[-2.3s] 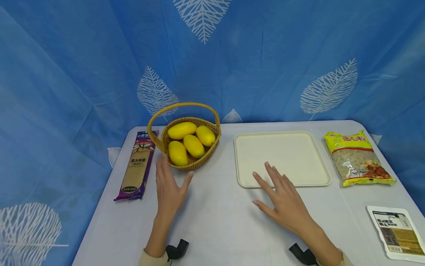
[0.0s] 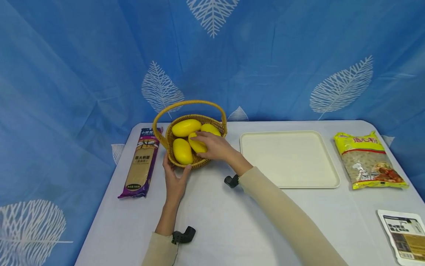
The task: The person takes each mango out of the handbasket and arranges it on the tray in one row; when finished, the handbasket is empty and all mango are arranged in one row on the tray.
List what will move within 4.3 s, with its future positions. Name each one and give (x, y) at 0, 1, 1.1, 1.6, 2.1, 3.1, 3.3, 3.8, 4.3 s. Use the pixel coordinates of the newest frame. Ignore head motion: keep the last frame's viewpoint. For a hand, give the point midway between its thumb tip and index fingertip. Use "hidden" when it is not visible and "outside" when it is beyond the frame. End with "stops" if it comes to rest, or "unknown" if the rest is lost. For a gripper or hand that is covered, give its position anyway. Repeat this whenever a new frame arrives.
yellow mango: (198, 143) (198, 143) (198, 142) (197, 144) (207, 140) (251, 146) stops
right hand: (195, 147) (199, 143) (198, 144) (198, 145) (210, 143) (258, 150) stops

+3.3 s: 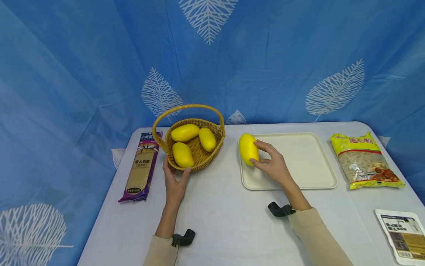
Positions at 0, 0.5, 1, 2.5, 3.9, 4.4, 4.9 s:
right hand: (255, 152) (255, 152) (255, 153) (257, 146) (201, 141) stops

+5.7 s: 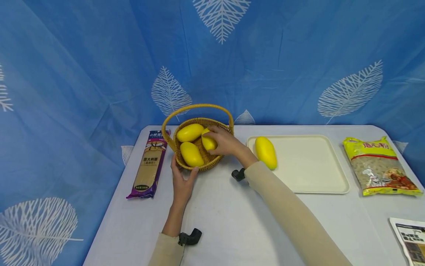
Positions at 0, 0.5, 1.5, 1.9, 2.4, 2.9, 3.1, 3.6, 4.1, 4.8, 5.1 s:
yellow mango: (209, 140) (210, 138) (222, 140) (246, 141) (282, 139) (286, 148) (285, 151) stops
right hand: (207, 144) (208, 142) (222, 149) (247, 151) (282, 148) (286, 155) (285, 157) (282, 160) (282, 161) (282, 156) (271, 154)

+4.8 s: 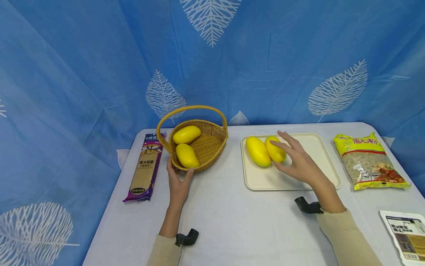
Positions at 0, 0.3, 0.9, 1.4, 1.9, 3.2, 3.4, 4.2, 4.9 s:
yellow mango: (187, 156) (187, 156) (187, 156) (187, 156) (186, 156) (187, 155) (187, 155) (188, 154) (199, 146)
right hand: (275, 154) (263, 152) (226, 152) (198, 153) (186, 155) (185, 159) (186, 158) (187, 158) (198, 151)

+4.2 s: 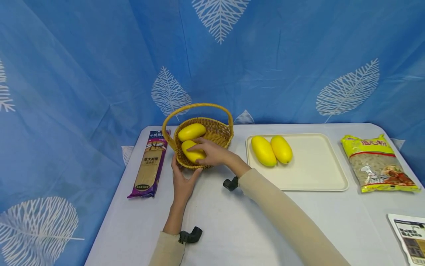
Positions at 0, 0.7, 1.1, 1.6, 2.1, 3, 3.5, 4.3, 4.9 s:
yellow mango: (193, 152) (205, 144) (213, 143) (236, 139) (266, 138) (306, 143) (301, 149) stops
right hand: (192, 156) (204, 150) (213, 149) (236, 146) (267, 146) (306, 145) (302, 151) (301, 153) (300, 150)

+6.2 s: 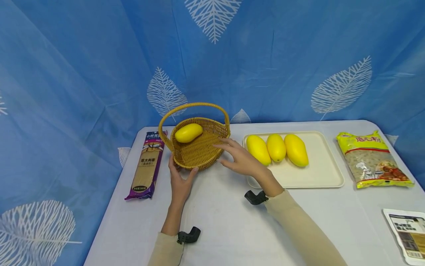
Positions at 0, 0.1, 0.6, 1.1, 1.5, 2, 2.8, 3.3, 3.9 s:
right hand: (217, 153) (213, 151) (201, 146) (196, 140) (190, 136) (185, 140) (186, 143) (187, 143) (193, 142)

